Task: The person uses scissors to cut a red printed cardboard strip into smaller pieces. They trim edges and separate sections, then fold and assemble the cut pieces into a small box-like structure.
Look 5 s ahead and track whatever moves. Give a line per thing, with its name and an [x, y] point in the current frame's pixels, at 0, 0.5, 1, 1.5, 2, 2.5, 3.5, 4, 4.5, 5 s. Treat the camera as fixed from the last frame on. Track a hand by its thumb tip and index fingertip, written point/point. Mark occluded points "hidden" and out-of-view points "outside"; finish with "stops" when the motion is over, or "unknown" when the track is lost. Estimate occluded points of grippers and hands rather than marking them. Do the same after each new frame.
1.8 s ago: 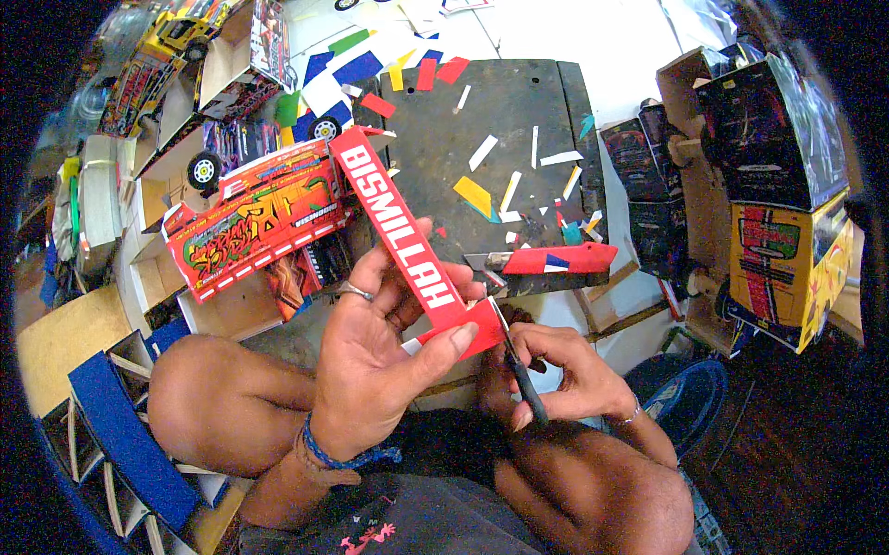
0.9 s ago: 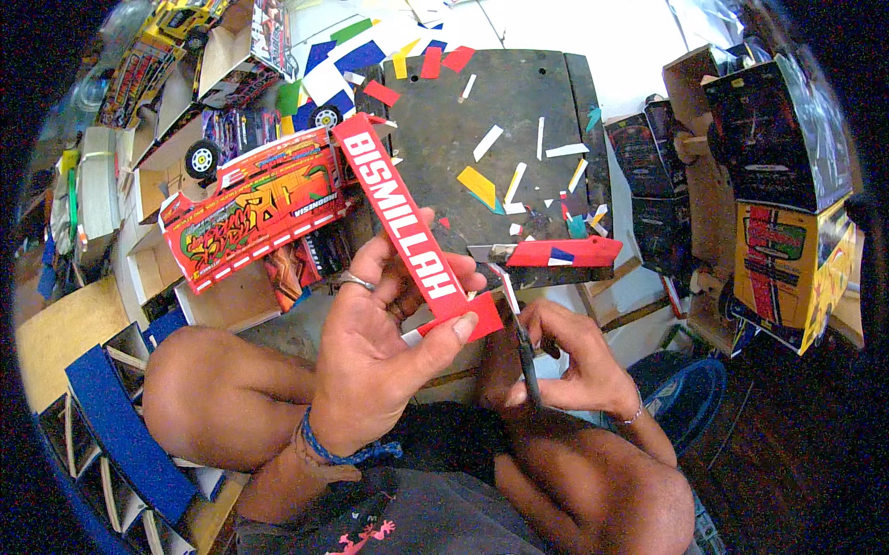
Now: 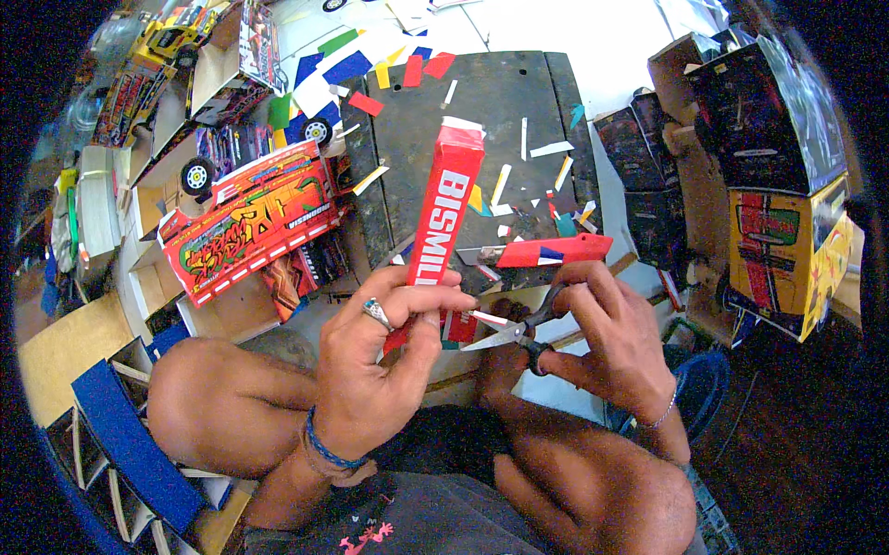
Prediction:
red BISMILLAH cardboard strip: [443, 222] [458, 231] [404, 220] [407, 224] [410, 227] [381, 226] [386, 232] stops
black-handled scissors: [522, 332] [530, 328] [596, 289] [617, 243] [616, 164] [683, 203] [504, 393] [505, 392] stops
left hand: [443, 315]/[465, 288] [460, 335]/[467, 314] [458, 315]/[456, 297] [466, 317]/[459, 283] [465, 319]/[456, 289] [374, 262]/[349, 189] [424, 280]/[432, 221] stops
right hand: [548, 363]/[561, 304] [566, 348]/[579, 300] [536, 327]/[586, 261] [578, 262]/[609, 235] [589, 181]/[622, 162] [629, 218]/[647, 197] [508, 460]/[519, 400] [509, 461]/[520, 398] [506, 460]/[520, 399] [505, 455]/[525, 403]

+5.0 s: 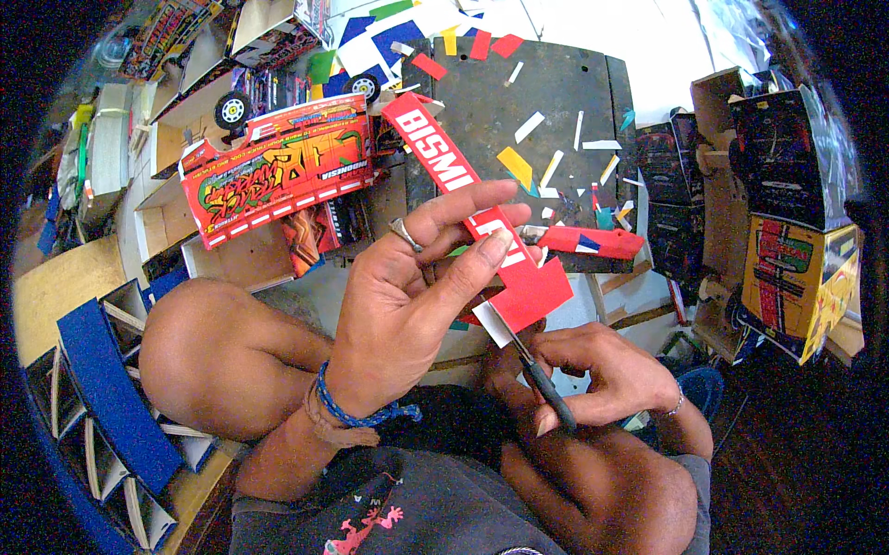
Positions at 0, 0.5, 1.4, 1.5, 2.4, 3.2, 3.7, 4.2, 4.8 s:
red BISMILLAH cardboard strip: [457, 184] [454, 182] [452, 182] [453, 181] [473, 185] [456, 179] [456, 170] [463, 178] [482, 203]
black-handled scissors: [532, 365] [533, 363] [534, 362] [534, 362] [566, 315] [606, 232] [681, 189] [688, 187] [611, 289]
right hand: [532, 435]/[550, 385] [530, 428]/[553, 389] [532, 420]/[559, 391] [530, 421]/[555, 382] [580, 355]/[610, 299] [556, 269]/[604, 214] [655, 203]/[675, 189] [660, 188]/[680, 187] [539, 291]/[579, 254]

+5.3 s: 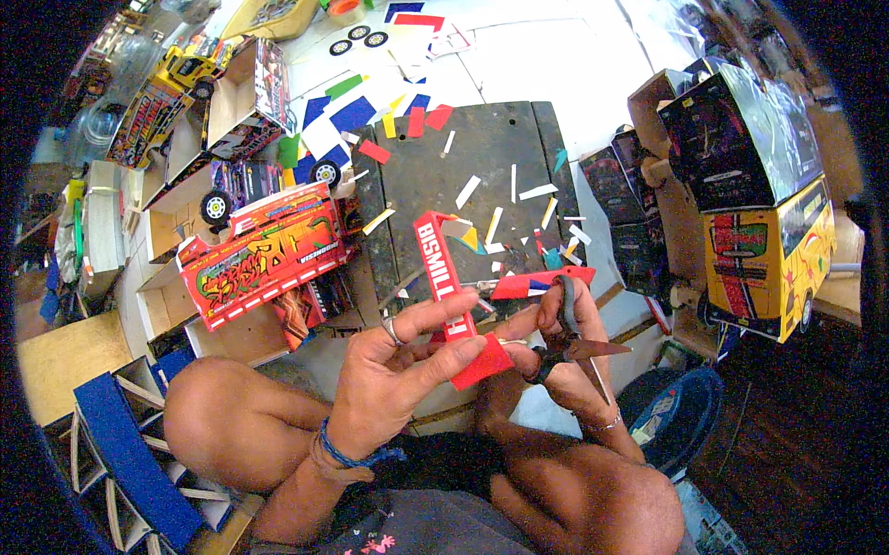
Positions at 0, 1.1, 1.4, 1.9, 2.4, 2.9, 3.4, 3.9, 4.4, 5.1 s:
red BISMILLAH cardboard strip: [442, 277] [435, 267] [431, 258] [424, 264] [424, 261] [439, 276] [434, 275] [423, 263] [453, 233] [496, 279]
black-handled scissors: [569, 344] [559, 323] [557, 325] [562, 325] [551, 320] [544, 318] [540, 317] [563, 365] [521, 378] [583, 353]
left hand: [473, 350]/[471, 302] [467, 337]/[433, 282] [471, 351]/[422, 276] [463, 356]/[421, 278] [453, 359]/[424, 297] [462, 376]/[445, 321] [463, 382]/[442, 320] [451, 364]/[413, 294] [436, 328]/[417, 278] [459, 342]/[444, 297]
right hand: [500, 355]/[536, 309] [483, 350]/[516, 313] [477, 346]/[515, 316] [482, 355]/[531, 303] [478, 354]/[512, 296] [477, 372]/[504, 328] [471, 375]/[496, 328] [487, 369]/[531, 319] [460, 367]/[488, 322] [546, 391]/[558, 373]

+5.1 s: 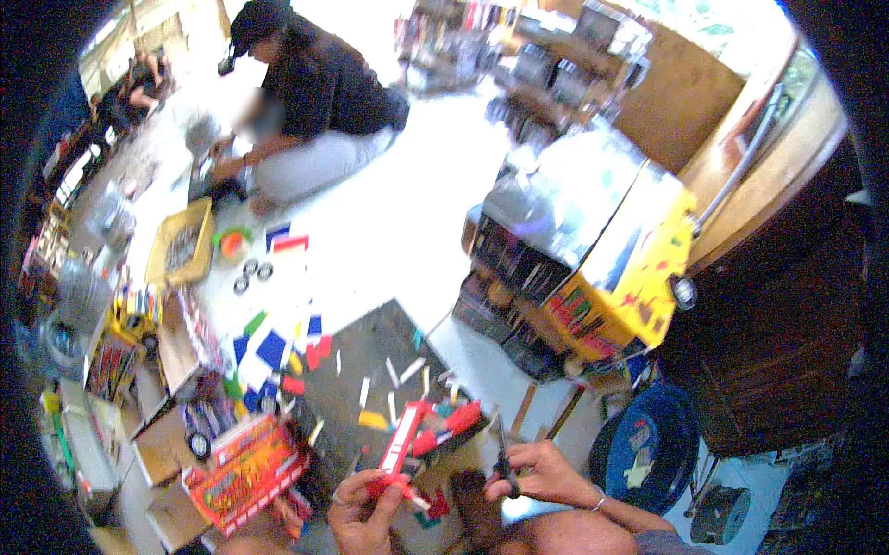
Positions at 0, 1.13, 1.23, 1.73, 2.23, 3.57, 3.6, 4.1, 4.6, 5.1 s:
red BISMILLAH cardboard strip: [400, 444] [223, 461] [227, 452] [241, 457] [298, 457] [342, 476] [341, 477] [288, 494] [318, 508] [315, 514]
black-handled scissors: [503, 458] [300, 460] [306, 468] [328, 470] [357, 378] [363, 448] [360, 447] [390, 545] [398, 528] [396, 528]
left hand: [395, 492]/[372, 468] [294, 524]/[243, 442] [324, 518]/[244, 425] [372, 534]/[252, 440] [289, 504]/[272, 475] [312, 497]/[298, 470] [314, 497]/[298, 471] [277, 509]/[246, 480] [302, 519]/[272, 494] [298, 524]/[269, 498]
right hand: [487, 497]/[494, 480] [323, 495]/[340, 478] [328, 503]/[342, 486] [342, 527]/[339, 515] [346, 427]/[349, 376] [391, 486]/[378, 425] [395, 485]/[382, 428] outside outside/[435, 547] outside/[434, 547]

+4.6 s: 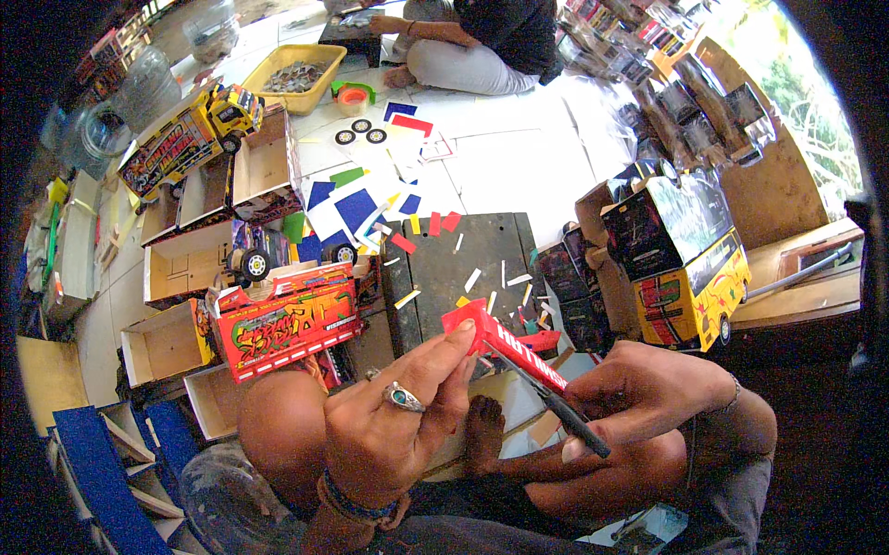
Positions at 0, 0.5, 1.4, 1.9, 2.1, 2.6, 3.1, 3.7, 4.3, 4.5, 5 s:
red BISMILLAH cardboard strip: [522, 355] [524, 359] [525, 365] [520, 368] [522, 360] [552, 369] [560, 367] [556, 376] [540, 388] [541, 384] [538, 372]
black-handled scissors: [553, 401] [555, 399] [563, 407] [559, 397] [572, 408] [532, 293] [542, 298] [538, 296] [527, 295] [525, 292] [532, 272]
left hand: [467, 371]/[468, 328] [466, 375]/[470, 332] [466, 380]/[472, 334] [459, 376]/[465, 332] [454, 363]/[454, 315] [471, 360]/[475, 320] [472, 356]/[482, 319] [476, 376]/[486, 329] [466, 364]/[470, 320] [465, 357]/[466, 323] [456, 351]/[464, 305]
right hand: [574, 460]/[564, 431] [571, 456]/[569, 428] [580, 454]/[572, 428] [586, 448]/[567, 427] [598, 447]/[592, 431] [531, 350]/[513, 315] [531, 352]/[516, 314] [531, 370]/[517, 327] [524, 348]/[495, 324] [519, 345]/[494, 323] [521, 326]/[493, 310]

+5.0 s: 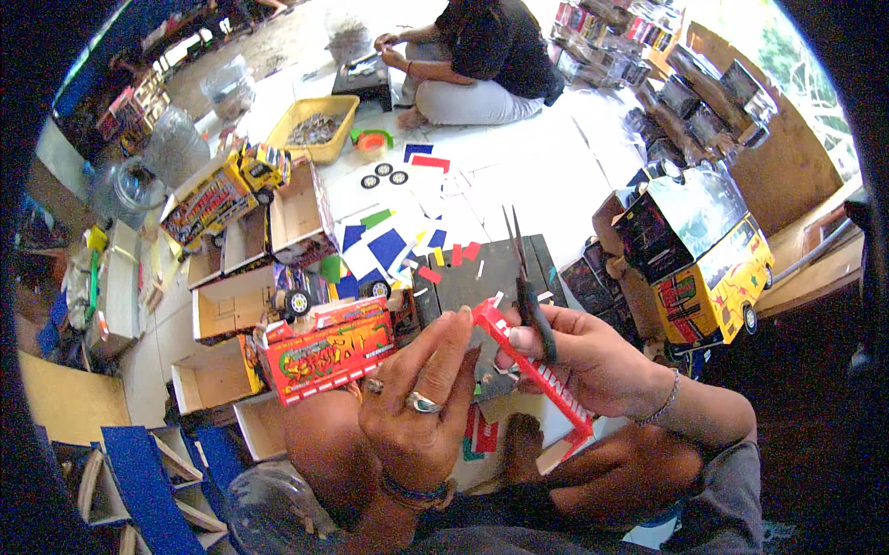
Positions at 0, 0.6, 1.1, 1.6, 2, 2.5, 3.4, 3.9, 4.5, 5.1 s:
red BISMILLAH cardboard strip: [539, 372] [535, 388] [543, 370] [537, 379] [535, 358] [499, 356] [523, 345] [519, 345] [522, 343] [513, 337]
black-handled scissors: [525, 284] [524, 291] [541, 277] [531, 294] [546, 299] [525, 363] [526, 368] [523, 366] [526, 365] [534, 351]
left hand: [469, 360]/[466, 318] [484, 365]/[496, 321] [498, 375]/[499, 342] [523, 395]/[501, 335] [466, 366]/[445, 336] [428, 358]/[478, 334] [447, 366]/[455, 341] [440, 372]/[449, 347] [448, 373]/[460, 351] [450, 362]/[460, 345]
right hand: [517, 332]/[497, 322] [520, 331]/[494, 331] [538, 323]/[504, 315] [521, 337]/[495, 318] [537, 346]/[519, 318] [557, 375]/[552, 341] [560, 380]/[577, 333] [559, 384]/[581, 339] [565, 383]/[581, 338] [568, 365]/[584, 330]

